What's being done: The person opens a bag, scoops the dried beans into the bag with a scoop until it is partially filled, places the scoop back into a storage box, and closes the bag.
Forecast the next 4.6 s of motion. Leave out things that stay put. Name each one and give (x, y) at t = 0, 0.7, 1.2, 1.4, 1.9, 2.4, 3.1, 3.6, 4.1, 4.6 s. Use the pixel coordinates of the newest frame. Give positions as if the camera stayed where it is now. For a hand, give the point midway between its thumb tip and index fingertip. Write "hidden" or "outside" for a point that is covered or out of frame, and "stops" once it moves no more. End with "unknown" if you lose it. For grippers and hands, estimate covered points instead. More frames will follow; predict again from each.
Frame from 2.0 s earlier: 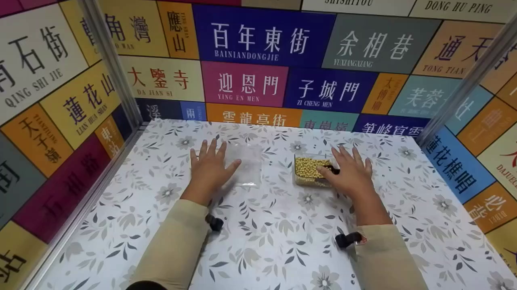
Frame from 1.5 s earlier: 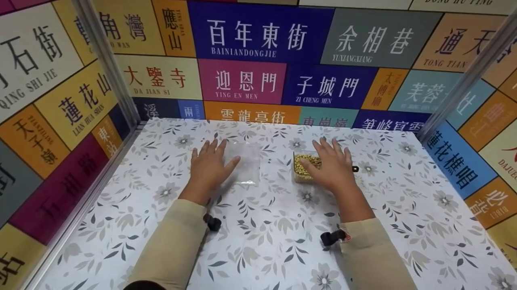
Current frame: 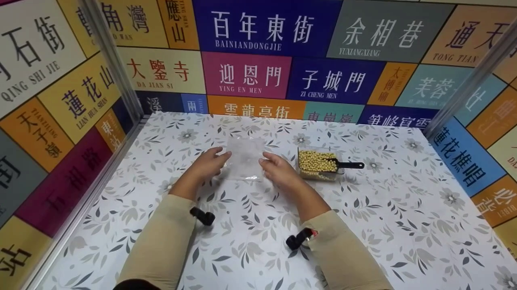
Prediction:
clear plastic zip bag: (244, 159) (245, 158) (246, 160) (246, 161) (248, 156) (264, 149) (291, 145) (289, 152) (287, 157) (290, 161)
left hand: (232, 146) (231, 148) (232, 156) (233, 155) (235, 145) (251, 139) (275, 137) (274, 141) (275, 140) (286, 138)
right hand: (267, 153) (269, 154) (270, 158) (271, 157) (274, 152) (291, 143) (318, 141) (317, 146) (317, 140) (320, 132)

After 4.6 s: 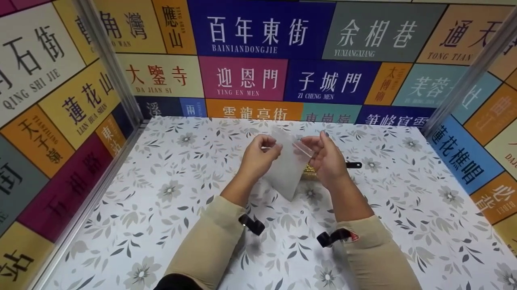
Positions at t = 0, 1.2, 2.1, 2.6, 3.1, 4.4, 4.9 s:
clear plastic zip bag: (287, 162) (289, 168) (291, 168) (293, 171) (294, 171) (286, 158) (289, 158)
left hand: (283, 140) (297, 135) (296, 139) (299, 145) (299, 144) (276, 139) (281, 139)
right hand: (317, 132) (299, 132) (295, 134) (295, 138) (298, 138) (312, 141) (315, 139)

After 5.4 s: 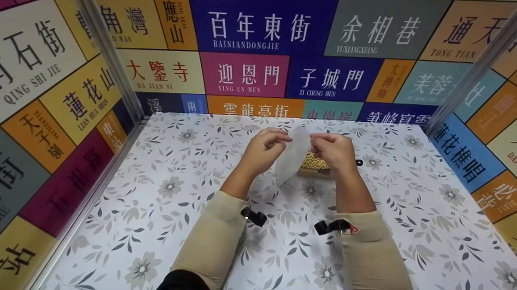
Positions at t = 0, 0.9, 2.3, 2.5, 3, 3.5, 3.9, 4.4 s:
right hand: (316, 134) (320, 131) (342, 153) (342, 157) (343, 157) (347, 153) (348, 151) (349, 147)

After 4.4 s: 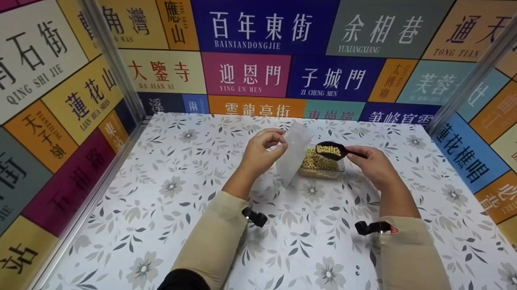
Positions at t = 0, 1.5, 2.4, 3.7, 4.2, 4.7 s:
black plastic scoop: (334, 151) (313, 122) (341, 142) (327, 154) stops
right hand: (351, 147) (329, 117) (357, 138) (338, 150) stops

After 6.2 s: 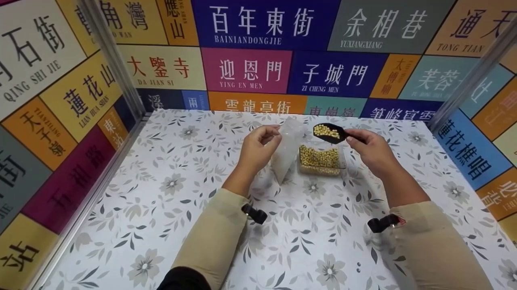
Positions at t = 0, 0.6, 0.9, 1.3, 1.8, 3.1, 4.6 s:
black plastic scoop: (333, 134) (312, 118) (310, 119) (312, 121) (333, 128) (333, 159) (323, 160)
right hand: (351, 130) (332, 112) (328, 113) (330, 116) (350, 124) (347, 154) (333, 157)

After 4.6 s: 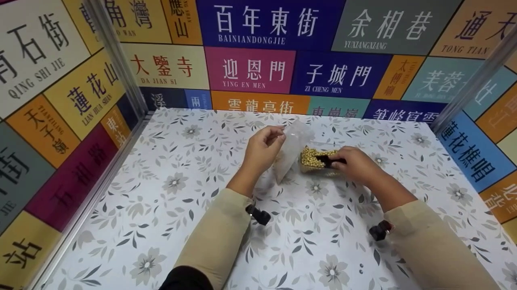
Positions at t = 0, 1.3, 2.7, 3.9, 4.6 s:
black plastic scoop: (326, 160) (334, 156) (313, 121) (337, 132) (337, 150)
right hand: (336, 158) (351, 153) (332, 115) (356, 128) (350, 144)

